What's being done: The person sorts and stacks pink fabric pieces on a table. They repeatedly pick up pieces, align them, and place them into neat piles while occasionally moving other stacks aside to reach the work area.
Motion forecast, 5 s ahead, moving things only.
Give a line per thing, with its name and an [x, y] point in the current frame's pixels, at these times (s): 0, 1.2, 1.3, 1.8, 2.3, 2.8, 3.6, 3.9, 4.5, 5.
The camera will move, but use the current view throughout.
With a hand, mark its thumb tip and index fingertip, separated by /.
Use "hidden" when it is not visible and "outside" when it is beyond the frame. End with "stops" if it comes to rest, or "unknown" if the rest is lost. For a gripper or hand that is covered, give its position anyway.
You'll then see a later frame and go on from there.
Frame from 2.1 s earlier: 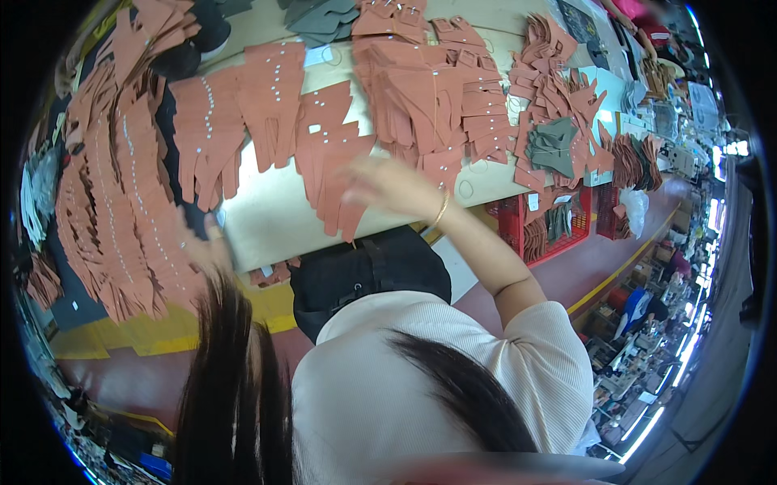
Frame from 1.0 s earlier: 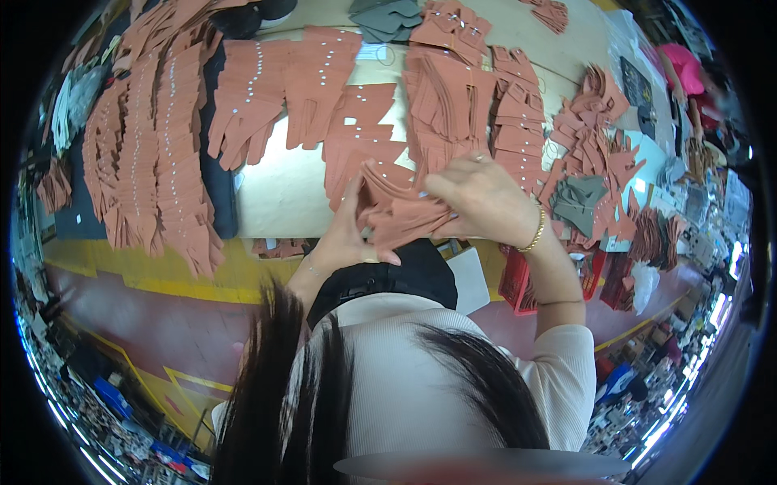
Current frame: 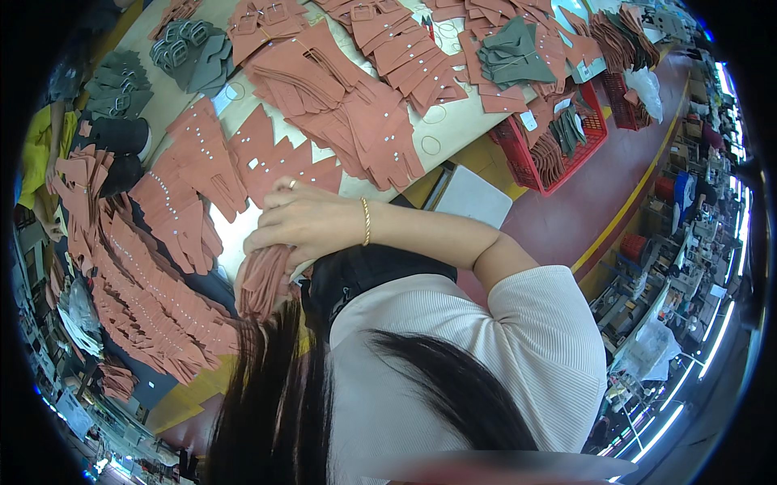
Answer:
stack of pink fabric pieces: [263, 276] [264, 244] [264, 247] [282, 260] [251, 294] [264, 275] [265, 266] stops
yellow rubber band: hidden [260, 233] [261, 235] [306, 197] [346, 130] [387, 72] stops
left hand: [308, 294]/[286, 240] [294, 270]/[282, 226] [292, 269]/[280, 226] [277, 301]/[252, 267] [268, 312]/[244, 287] [257, 276]/[256, 265] [260, 276]/[233, 270] [248, 263]/[229, 242] [239, 176]/[218, 146] [249, 172]/[224, 148]
right hand: [288, 269]/[256, 250] [283, 237]/[287, 233] [285, 240]/[289, 239] [315, 185]/[317, 189] [363, 188]/[364, 184] [399, 107]/[404, 84] [390, 170]/[395, 126] [391, 173]/[398, 127] [390, 184]/[400, 130] [388, 184]/[398, 131]

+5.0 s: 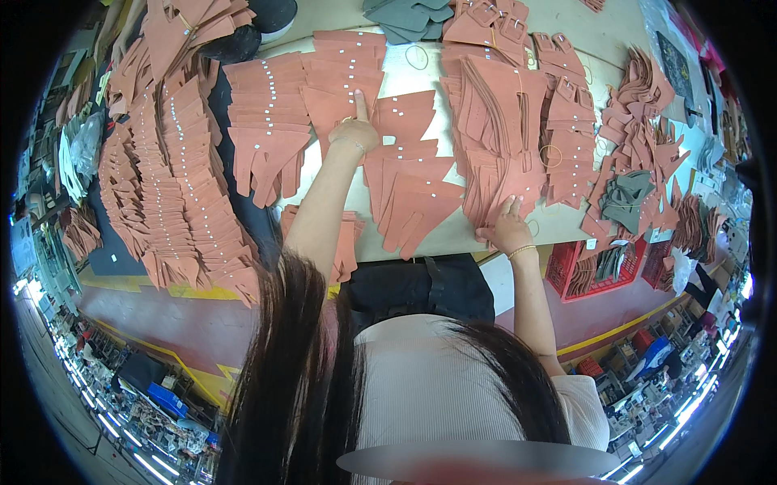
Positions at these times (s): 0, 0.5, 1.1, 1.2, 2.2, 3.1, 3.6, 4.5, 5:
left hand: [365, 135]/[354, 92] [372, 136]/[351, 94] [373, 134]/[352, 89] [372, 134]/[352, 88] [389, 147]/[349, 92] [377, 150]/[351, 92] [375, 151]/[349, 92] [383, 153]/[351, 94] [384, 153]/[352, 93]

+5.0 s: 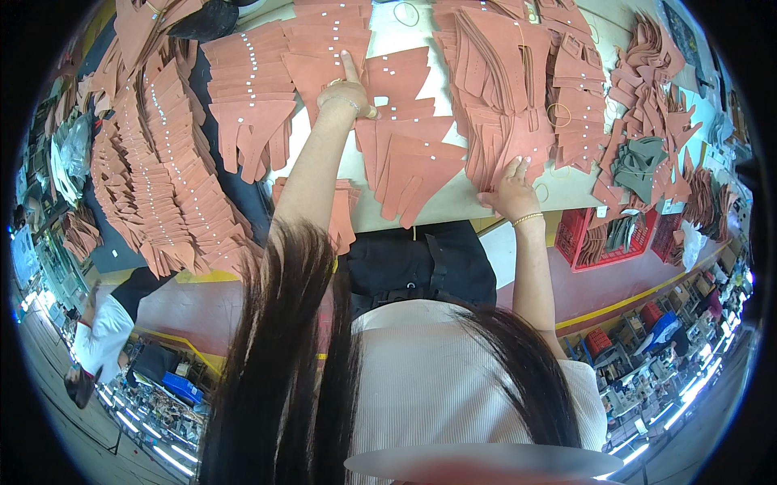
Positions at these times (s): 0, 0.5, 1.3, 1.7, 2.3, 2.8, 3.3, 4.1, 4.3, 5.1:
stack of pink fabric pieces: [338, 210] [338, 210] [338, 210] [338, 210] [306, 219] [305, 220] [310, 215] [306, 212] [298, 218] [289, 266]
stack of pink fabric pieces: hidden hidden hidden hidden hidden hidden hidden hidden [330, 192] [308, 199]
left hand: [378, 117]/[340, 57] [378, 116]/[340, 57] [375, 116]/[340, 56] [359, 110]/[326, 74] [296, 211]/[285, 202] [301, 214]/[286, 204] [301, 211]/[293, 204] [316, 208]/[296, 202] [311, 212]/[296, 200] [301, 277]/[326, 246]
right hand: [481, 199]/[522, 157] [482, 200]/[522, 157] [479, 199]/[521, 158] [486, 197]/[522, 158] [348, 193]/[347, 180] [353, 196]/[349, 183] [354, 211]/[352, 192] [345, 211]/[353, 182] [336, 221]/[338, 202] [335, 200]/[339, 170]

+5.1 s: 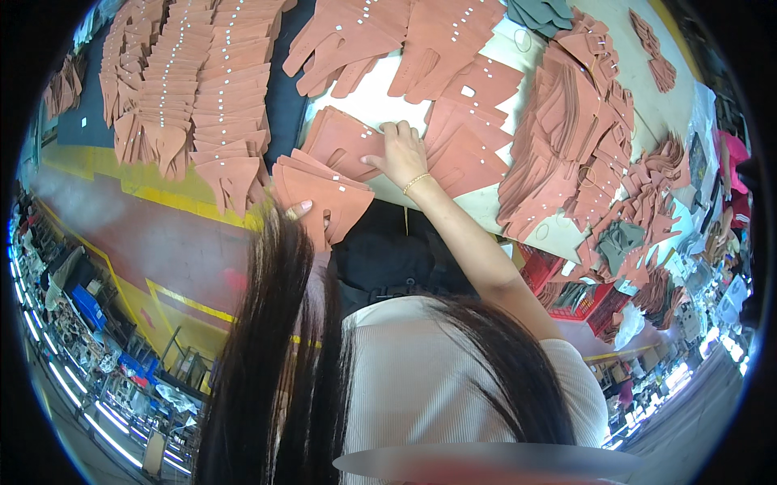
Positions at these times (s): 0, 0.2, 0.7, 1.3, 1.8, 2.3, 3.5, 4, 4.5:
stack of pink fabric pieces: [322, 198] [317, 197] [339, 200] [493, 180] [520, 188] [483, 156] [457, 142] stops
stack of pink fabric pieces: [345, 143] [342, 143] [373, 151] [539, 196] [546, 189] stops
left hand: [316, 218]/[341, 198] [309, 224]/[336, 203] [307, 182]/[345, 161] [377, 116]/[465, 120] [435, 132]/[471, 125] [463, 122]/[467, 120] [431, 158]/[416, 164] [444, 141]/[432, 131] [435, 136]/[421, 134]
right hand: [366, 158]/[384, 131] [365, 162]/[381, 133] [384, 190]/[399, 159] [561, 195]/[565, 171] [533, 216]/[550, 187] [485, 186]/[491, 163] [462, 195]/[479, 174] [476, 157]/[492, 137] [481, 146]/[485, 140]

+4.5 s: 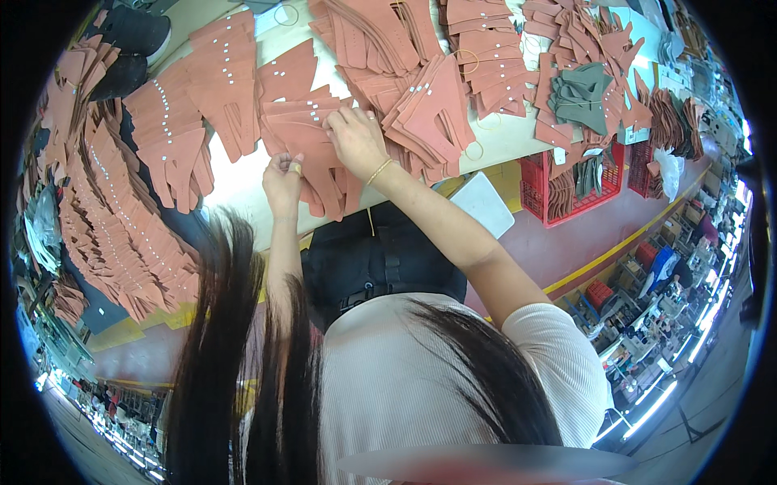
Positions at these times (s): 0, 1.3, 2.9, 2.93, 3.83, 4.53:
pink fabric glove piece: [318, 158] [272, 164] [182, 174] [183, 172] [178, 165] [175, 171]
pink fabric cutout: [438, 114] [411, 175] [193, 157] [195, 156] [178, 158] [178, 158]
left hand: [299, 153]/[293, 158] [247, 168]/[272, 142] [172, 165]/[175, 168] [173, 165]/[176, 167] [173, 171]/[152, 169] [299, 170]/[291, 159]
right hand: [332, 131]/[329, 124] [443, 175]/[441, 170] [203, 142]/[211, 136] [204, 140]/[211, 135] [211, 144]/[208, 128] [451, 95]/[430, 78]

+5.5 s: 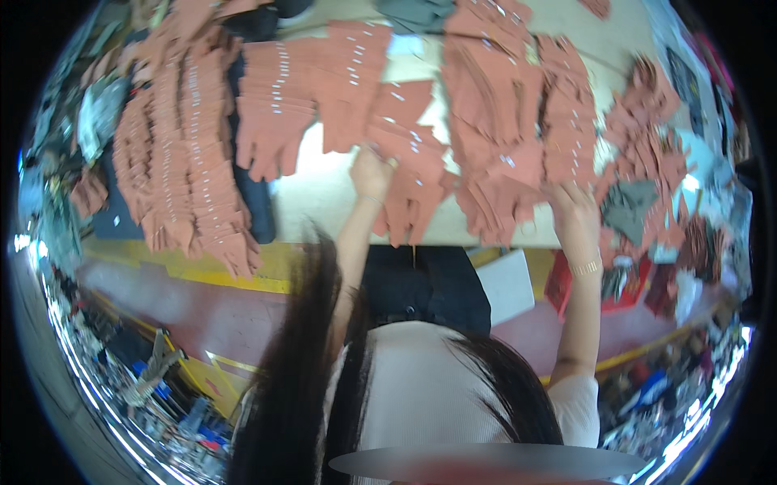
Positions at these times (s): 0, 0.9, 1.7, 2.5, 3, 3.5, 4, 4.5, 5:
pink fabric glove piece: [407, 184] [400, 194] [375, 188] [277, 165] [277, 142] stops
pink fabric cutout: [522, 194] [504, 187] [368, 207] [279, 158] [281, 135] [279, 128] stops
pink fabric cutout: hidden hidden hidden hidden hidden [513, 186] [507, 188] [508, 187] [517, 205]
left hand: [396, 159]/[378, 154] [424, 166]/[416, 153] [341, 175]/[359, 136] [271, 158]/[271, 152] [266, 131]/[260, 129] [286, 142]/[269, 126] [370, 172]/[366, 152] [381, 155]/[386, 134] [390, 138]/[387, 133]
right hand: [557, 200]/[550, 189] [552, 208]/[541, 194] [438, 175]/[443, 147] [313, 149]/[318, 146] [304, 125]/[311, 122] [355, 129]/[358, 122] [524, 172]/[512, 154] [524, 174]/[516, 161] [544, 197]/[540, 190]

